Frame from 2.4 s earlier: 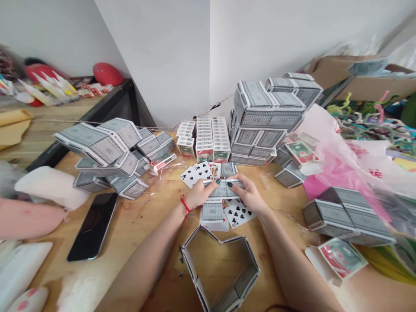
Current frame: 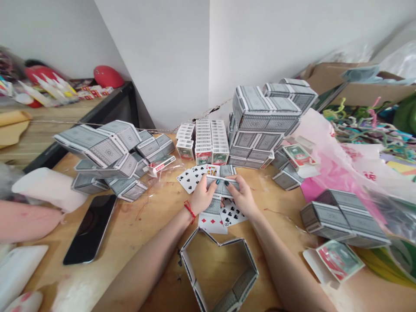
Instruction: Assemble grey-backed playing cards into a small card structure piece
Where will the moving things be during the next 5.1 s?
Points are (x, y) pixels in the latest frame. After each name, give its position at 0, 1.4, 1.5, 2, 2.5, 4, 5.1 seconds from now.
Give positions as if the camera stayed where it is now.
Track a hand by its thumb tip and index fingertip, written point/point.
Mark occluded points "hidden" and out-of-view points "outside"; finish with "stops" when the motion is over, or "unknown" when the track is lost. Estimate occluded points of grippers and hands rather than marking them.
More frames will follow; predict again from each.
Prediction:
interlocked grey-backed playing card piece: (220, 188) (221, 188) (222, 186) (212, 174) (214, 178) (215, 178) (212, 174)
left hand: (217, 181)/(216, 181) (222, 185)/(224, 182) (219, 183)/(221, 180) (209, 177)/(206, 173) (214, 178)/(212, 173) (211, 175)/(213, 171) (211, 179)/(204, 165)
right hand: (228, 184)/(227, 182) (237, 176)/(235, 176) (243, 172)/(236, 173) (224, 184)/(225, 185) unknown

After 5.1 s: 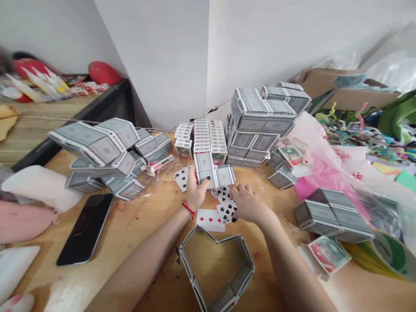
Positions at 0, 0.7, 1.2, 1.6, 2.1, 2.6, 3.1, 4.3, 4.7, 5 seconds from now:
interlocked grey-backed playing card piece: (211, 173) (202, 169) (205, 169) (212, 171) (210, 174) (209, 176) (212, 180) (213, 181) (212, 175) (214, 174)
grey-backed eight of spades card: (227, 211) (244, 176) (243, 170) (249, 166) (232, 184) (223, 191) (223, 195) (218, 190) (221, 181) (225, 178)
left hand: (209, 178)/(202, 164) (205, 174)/(202, 168) (207, 175)/(204, 169) (208, 177)/(208, 174) (204, 175)/(201, 166) (199, 169)/(196, 161) (201, 170)/(199, 166) (200, 172)/(199, 170) (201, 170)/(197, 168) (204, 172)/(198, 166)
right hand: (236, 214)/(231, 197) (241, 183)/(251, 181) (239, 180)/(246, 162) (244, 176)/(252, 159) (237, 186)/(228, 178) (227, 190)/(220, 185) (229, 192)/(221, 191) (217, 195)/(221, 201) (222, 185)/(227, 191) (226, 178)/(225, 180)

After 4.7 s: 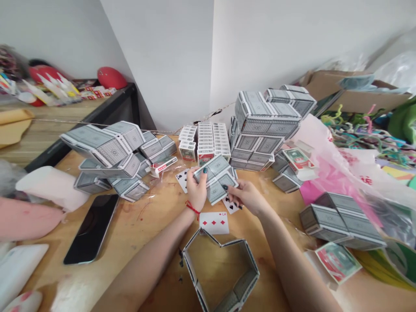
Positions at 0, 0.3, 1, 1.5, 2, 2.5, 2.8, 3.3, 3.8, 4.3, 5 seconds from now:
interlocked grey-backed playing card piece: (215, 178) (217, 177) (221, 177) (223, 179) (227, 184) (226, 192) (226, 192) (226, 196) stops
grey-backed eight of spades card: (225, 184) (229, 181) (231, 181) (233, 180) hidden hidden hidden hidden hidden hidden hidden
left hand: (204, 172)/(201, 170) (207, 174)/(201, 168) (212, 176)/(214, 177) (218, 182)/(218, 181) (208, 187)/(222, 182) (210, 178)/(214, 171) (213, 182)/(217, 172) (216, 183)/(220, 179) stops
right hand: (225, 187)/(230, 193) (229, 180)/(228, 183) (231, 179)/(229, 181) (232, 181)/(231, 180) (239, 178)/(236, 177) (236, 183)/(234, 181) (235, 184)/(234, 184) (232, 185)/(234, 188) (236, 182)/(238, 186) (232, 183)/(231, 187) (232, 182)/(232, 189)

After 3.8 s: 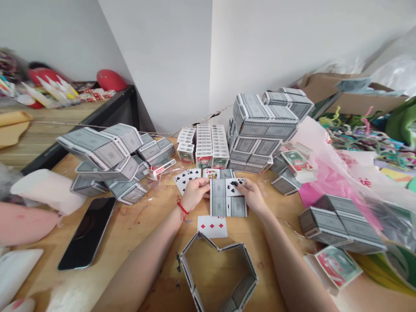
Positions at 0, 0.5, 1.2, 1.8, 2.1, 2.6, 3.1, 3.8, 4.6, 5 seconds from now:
interlocked grey-backed playing card piece: (225, 198) (224, 199) (225, 199) (222, 201) (222, 202) (225, 209) (224, 209) (224, 212) (227, 212) (224, 192)
left hand: (215, 185)/(218, 182) (216, 186)/(219, 183) (213, 185)/(218, 183) (219, 187)/(217, 188) (217, 184)/(218, 183) (221, 188)/(222, 189) (221, 188)/(218, 191) (228, 204)/(223, 188) (232, 203)/(230, 187) (215, 183)/(213, 177)
right hand: (235, 184)/(237, 188) (231, 185)/(230, 189) (231, 185)/(231, 192) (228, 188)/(228, 196) (236, 182)/(230, 192) (227, 194)/(221, 195) (224, 193)/(225, 199) (223, 194)/(232, 203) (231, 183)/(234, 206) (256, 174)/(234, 185)

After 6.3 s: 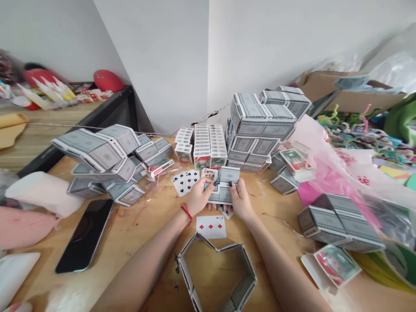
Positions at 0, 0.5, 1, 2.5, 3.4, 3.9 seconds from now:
left hand: (217, 184)/(214, 186) (218, 184)/(215, 186) (209, 181)/(212, 181) (207, 181)/(207, 185) (210, 181)/(209, 185) (207, 182)/(207, 185)
right hand: (229, 184)/(230, 186) (227, 186)/(230, 181) (234, 180)/(230, 182) (228, 185)/(225, 185) (225, 188)/(228, 183) (223, 190)/(224, 183)

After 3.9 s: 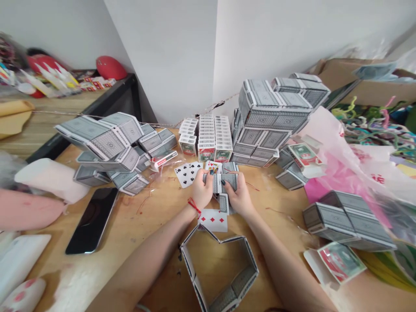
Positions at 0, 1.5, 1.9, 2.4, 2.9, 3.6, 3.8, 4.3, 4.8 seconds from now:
interlocked grey-backed playing card piece: (222, 186) (223, 185) (223, 185) (226, 188) (227, 179) (227, 176) (224, 177) (220, 196) (228, 188)
left hand: (210, 174)/(210, 177) (213, 173)/(212, 177) (213, 174)/(213, 176) (220, 183)/(216, 170) (221, 191)/(228, 194) (220, 180)/(218, 176) (217, 181)/(217, 177) (215, 175)/(219, 164) (218, 177)/(218, 165)
right hand: (226, 183)/(228, 176) (227, 183)/(229, 179) (228, 183)/(228, 177) (239, 177)/(234, 180) (240, 177)/(233, 187) (231, 180)/(229, 176) (230, 180)/(229, 179) (227, 198)/(224, 199) (234, 179)/(233, 179)

